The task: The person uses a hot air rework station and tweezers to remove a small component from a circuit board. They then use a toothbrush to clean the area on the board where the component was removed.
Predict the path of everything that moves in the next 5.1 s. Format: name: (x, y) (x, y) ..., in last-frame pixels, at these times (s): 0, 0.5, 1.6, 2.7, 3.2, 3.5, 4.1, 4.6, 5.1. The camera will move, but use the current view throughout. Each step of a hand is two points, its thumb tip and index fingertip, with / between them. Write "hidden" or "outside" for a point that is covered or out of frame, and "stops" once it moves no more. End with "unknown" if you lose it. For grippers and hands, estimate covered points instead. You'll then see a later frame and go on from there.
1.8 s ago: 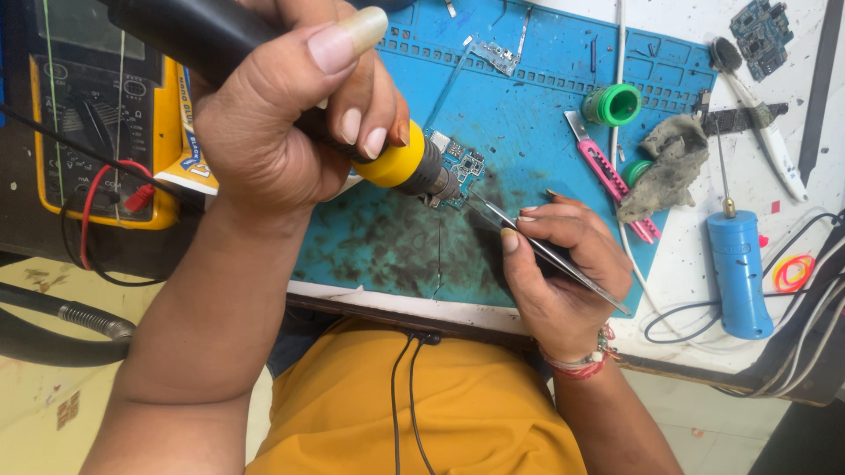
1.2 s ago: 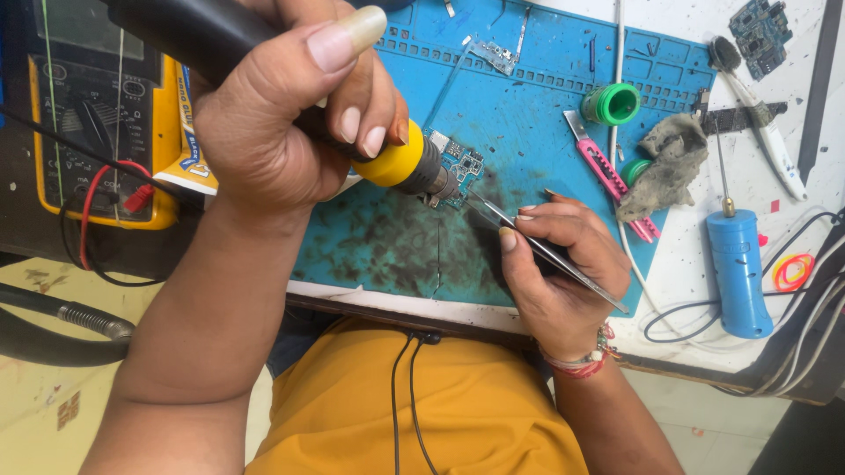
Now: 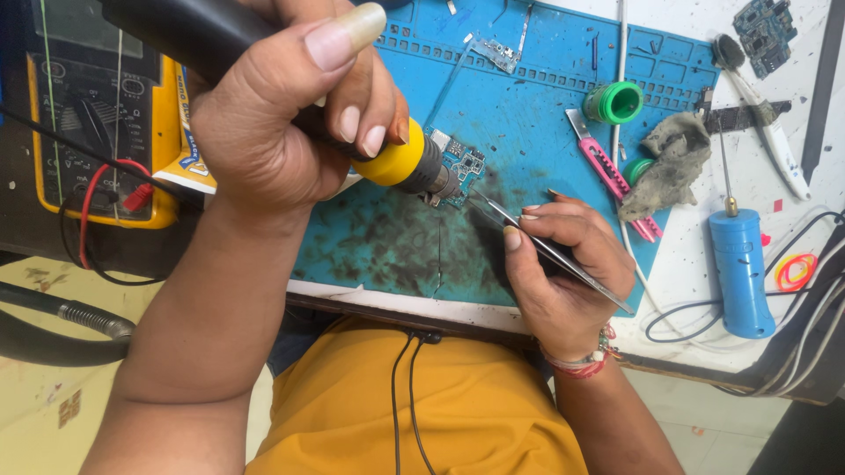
black and yellow hot air gun: (391, 158) (390, 157) (391, 158) (369, 155) (362, 123) (365, 108) (365, 132) (373, 134) (371, 139)
metal tweezers: (552, 252) (551, 251) (553, 251) (569, 236) (569, 229) (567, 220) (585, 219) (575, 211) (572, 209)
left hand: (327, 33)/(334, 101) (324, 33)/(344, 95) (326, 32)/(344, 95) (309, 14)/(334, 65) (322, 14)/(315, 68) (314, 6)/(295, 69) (310, 22)/(301, 74) (317, 16)/(297, 79) (319, 22)/(309, 81)
right hand: (513, 229)/(530, 224) (516, 229)/(531, 221) (513, 228)/(531, 223) (537, 218)/(553, 211) (539, 219)/(558, 207) (543, 211)/(558, 197) (559, 202)/(575, 193) (544, 196)/(561, 184) (543, 195)/(557, 185)

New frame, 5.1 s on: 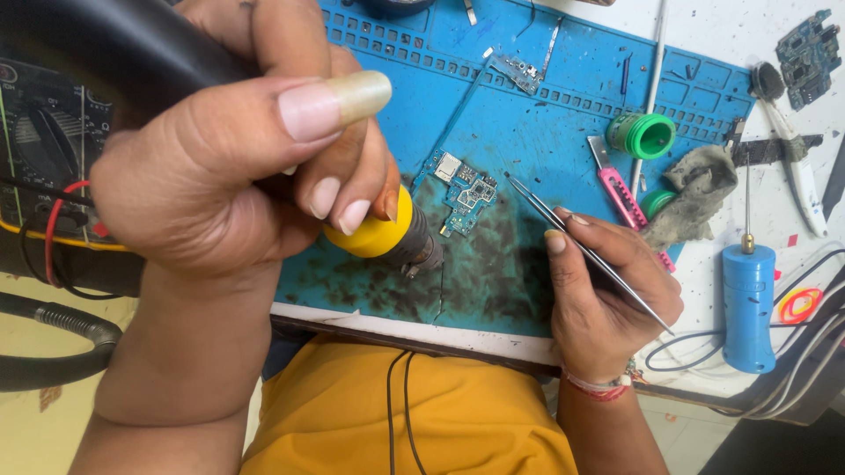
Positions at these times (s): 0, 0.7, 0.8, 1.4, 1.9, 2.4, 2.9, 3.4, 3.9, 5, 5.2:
black and yellow hot air gun: (371, 234) (365, 239) (362, 236) (354, 195) (359, 190) (367, 187) (367, 189) (369, 190) (373, 189) stops
metal tweezers: (588, 253) (591, 255) (593, 255) (560, 277) (559, 277) (560, 277) (557, 277) (558, 275) stops
left hand: (305, 90)/(292, 159) (268, 90)/(311, 122) (252, 87)/(306, 122) (207, 52)/(253, 89) (217, 57)/(263, 88) (234, 58)/(279, 88) (251, 66)/(294, 90) (252, 69)/(301, 93) (254, 67)/(301, 102) (265, 64)/(307, 99) (265, 64)/(307, 99)
right hand: (556, 233)/(574, 225) (560, 235)/(576, 228) (561, 236)/(577, 229) (524, 257)/(538, 245) (520, 256)/(534, 246) (521, 256)/(535, 246) (518, 257)/(532, 245) (517, 256)/(532, 243) (518, 255)/(533, 242) stops

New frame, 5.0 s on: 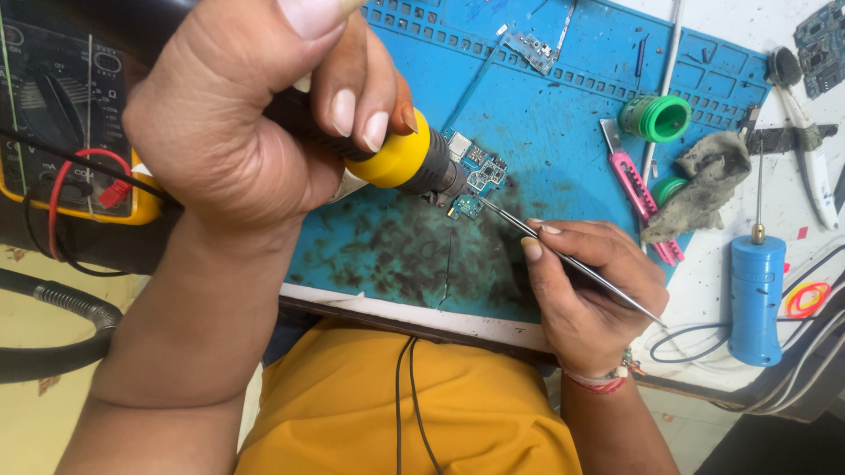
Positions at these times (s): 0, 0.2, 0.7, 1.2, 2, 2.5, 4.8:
right hand: (533, 238)/(546, 231) (533, 237)/(546, 229) (533, 238)/(546, 228) (532, 236)/(545, 226) (533, 236)/(546, 228) (542, 240)/(563, 225) (523, 242)/(544, 227)

